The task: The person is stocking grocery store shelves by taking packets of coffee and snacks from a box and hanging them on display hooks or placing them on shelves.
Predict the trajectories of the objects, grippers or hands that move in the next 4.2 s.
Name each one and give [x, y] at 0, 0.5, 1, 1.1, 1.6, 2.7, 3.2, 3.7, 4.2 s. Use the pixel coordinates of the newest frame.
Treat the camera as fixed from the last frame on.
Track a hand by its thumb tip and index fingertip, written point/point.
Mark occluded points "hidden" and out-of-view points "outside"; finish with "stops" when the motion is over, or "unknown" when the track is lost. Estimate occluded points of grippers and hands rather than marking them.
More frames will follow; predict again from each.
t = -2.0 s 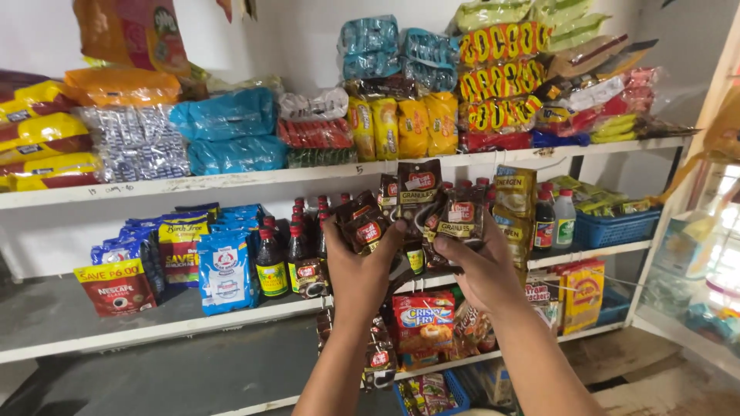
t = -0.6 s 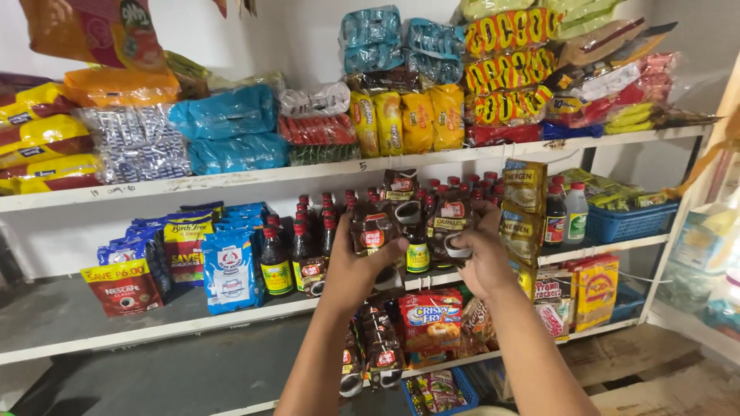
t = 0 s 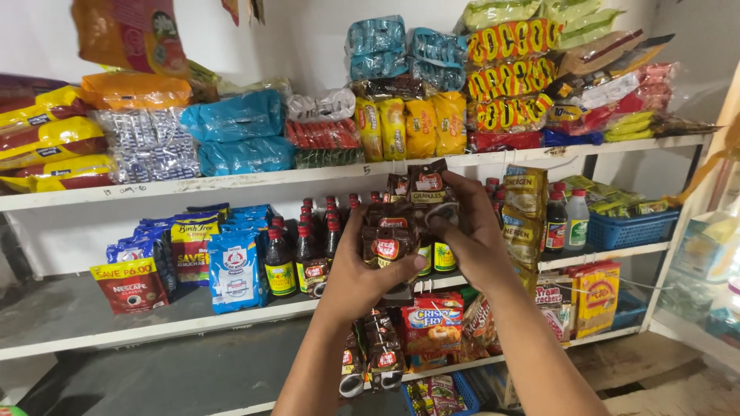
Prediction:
brown Great Taste coffee packet: [432, 196] [425, 196] [418, 205] [416, 207] [413, 207] hidden hidden hidden hidden
brown Great Taste coffee packet: [390, 252] [387, 253] [388, 246] [391, 244] [387, 248] [405, 239] [405, 241] [405, 246] [415, 229]
left hand: [421, 260]/[389, 203] [419, 260]/[383, 207] [418, 250]/[385, 211] [420, 247]/[393, 214] [415, 248]/[386, 223] [413, 218]/[399, 191] [411, 220]/[400, 201] [410, 222]/[397, 209] [407, 206]/[394, 200]
right hand: [433, 221]/[444, 177] [430, 220]/[438, 173] [418, 223]/[428, 184] [413, 225]/[426, 185] [420, 224]/[439, 191] [432, 205]/[443, 186] [429, 209]/[437, 183] [423, 213]/[429, 189] [427, 247]/[438, 201]

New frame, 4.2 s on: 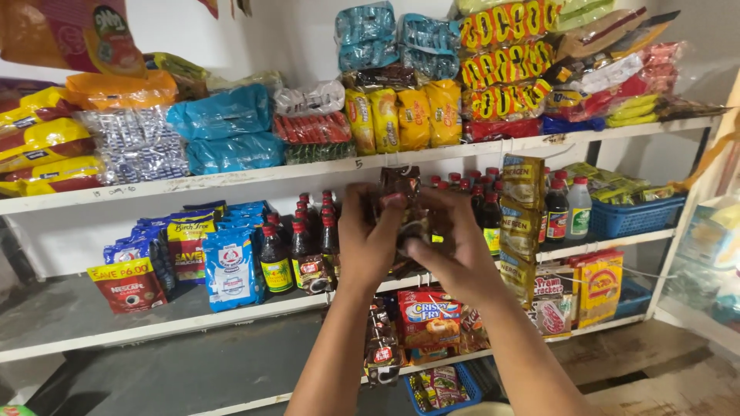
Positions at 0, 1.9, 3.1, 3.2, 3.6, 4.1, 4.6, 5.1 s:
brown Great Taste coffee packet: [404, 222] [411, 207] stops
right hand: [414, 240]/[425, 193] outside/[366, 383] outside outside outside outside outside outside

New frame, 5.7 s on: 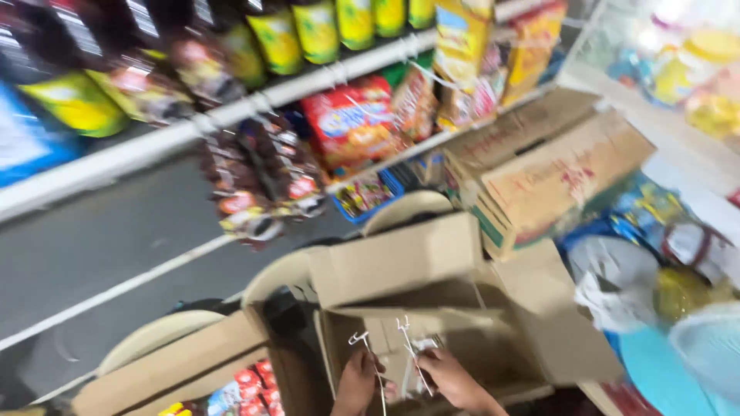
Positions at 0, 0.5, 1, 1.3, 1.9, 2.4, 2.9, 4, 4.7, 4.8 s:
white wire display hook: [372, 363] [252, 407] outside [23, 302] [8, 253] outside outside outside outside outside
white wire display hook: [413, 355] [307, 376] [117, 309] [112, 251] [88, 216] [88, 212] [79, 213] [78, 220] [94, 237] [94, 237]
left hand: [370, 356]/[377, 362] [257, 373]/[264, 375] [47, 297]/[84, 294] [64, 249]/[95, 251] [49, 221]/[72, 221] [33, 220]/[58, 219] [24, 225]/[49, 224] [26, 225]/[52, 231] [315, 361]/[327, 339] [338, 371]/[355, 354]
right hand: [417, 358]/[415, 367] [317, 363]/[319, 368] [175, 277]/[180, 280] [160, 238]/[162, 244] [139, 210]/[139, 218] [144, 209]/[142, 216] [140, 208]/[138, 206] [128, 213]/[131, 213] [304, 364]/[299, 339] [340, 355]/[334, 336]

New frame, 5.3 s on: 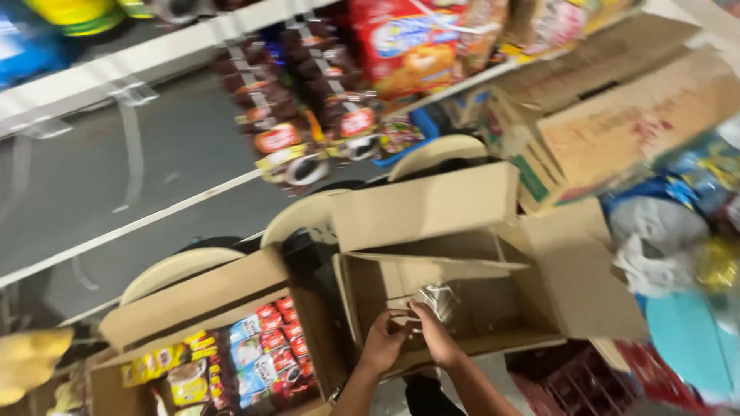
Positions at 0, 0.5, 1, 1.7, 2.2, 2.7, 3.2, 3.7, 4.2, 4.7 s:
small red coffee packet: hidden hidden hidden [263, 379] [246, 312] [200, 268] [165, 248] [138, 242] [128, 234] [133, 182]
small red coffee packet: hidden hidden hidden [299, 364] [263, 311] [254, 253] [235, 226] [226, 215] [225, 202] [219, 152]
left hand: [405, 329]/[402, 317] [293, 375]/[289, 371] [304, 383]/[298, 389] [268, 397]/[267, 391] [224, 303]/[226, 298] [156, 289]/[131, 246] [118, 280]/[51, 256] [80, 278]/[15, 255] [53, 266]/outside [81, 199]/[36, 185]
right hand: [414, 305]/[405, 306] [307, 364]/[305, 358] [314, 369]/[319, 359] [320, 387]/[321, 379] [246, 306]/[244, 295] [217, 239]/[225, 207] [204, 233]/[217, 187] [192, 220]/[208, 175] [191, 200]/[207, 163] [194, 151]/[205, 139]

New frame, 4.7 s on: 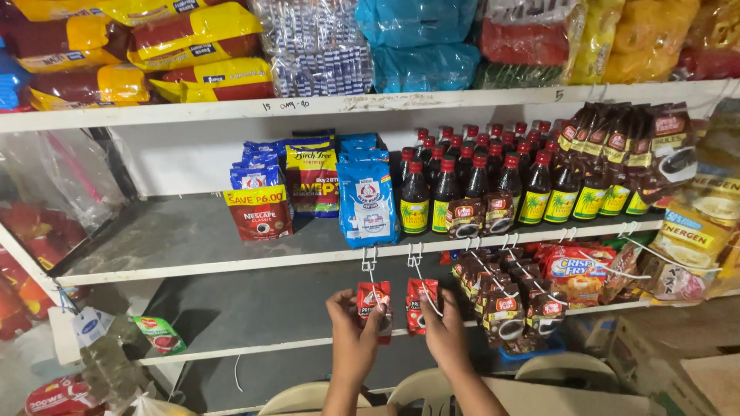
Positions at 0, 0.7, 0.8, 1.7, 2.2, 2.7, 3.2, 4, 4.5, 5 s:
white wire display hook: [371, 274] [371, 274] [371, 274] [377, 281] [384, 280] [395, 278] stops
white wire display hook: [421, 277] [421, 277] [421, 277] [425, 280] [430, 280] [438, 279] [444, 280] [448, 283] stops
small red coffee packet: [373, 307] [370, 286] [370, 286] [371, 271] [378, 272] [390, 272] [394, 273] [394, 284] stops
small red coffee packet: [422, 305] [414, 282] [414, 282] [413, 278] [417, 279] [423, 276] [431, 276] [440, 274] [433, 281] [433, 281]
left hand: [378, 307]/[355, 293] [374, 362]/[353, 349] [380, 391]/[368, 382] [382, 272]/[368, 274] [389, 273]/[380, 284] [400, 272]/[392, 283] [402, 273]/[394, 283] [435, 278]/[428, 244] [418, 313]/[417, 293] [384, 264]/[388, 247]
right hand: [423, 299]/[426, 294] [418, 349]/[425, 339] outside/[413, 389] [421, 301]/[423, 286] [432, 291]/[427, 282] [442, 289]/[431, 279] [449, 289]/[438, 279] [449, 308]/[451, 293] [443, 321]/[450, 309] [416, 307]/[388, 321]

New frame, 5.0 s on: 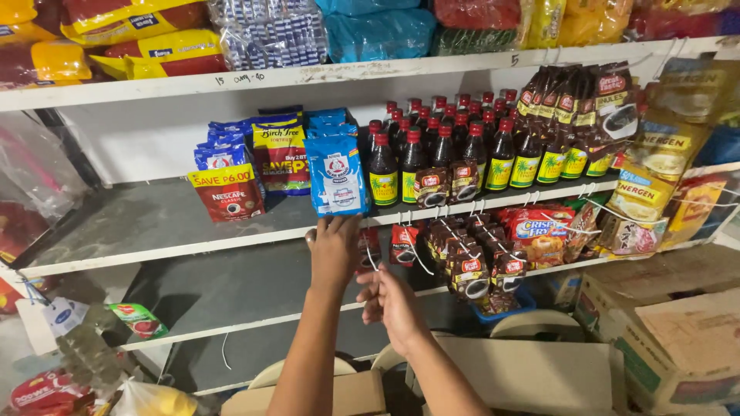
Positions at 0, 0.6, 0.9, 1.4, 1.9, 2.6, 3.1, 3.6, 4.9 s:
left hand: [355, 230]/[358, 214] [358, 226]/[361, 213] [359, 238]/[362, 214] [346, 285]/[325, 268] [386, 403]/[397, 386] outside outside outside [414, 358]/[389, 335]
right hand: [386, 268]/[361, 283] [391, 267]/[368, 273] [389, 268]/[368, 274] [400, 308]/[377, 313] [395, 392]/[378, 373] [385, 410]/[369, 414] outside outside [421, 359]/[427, 327]

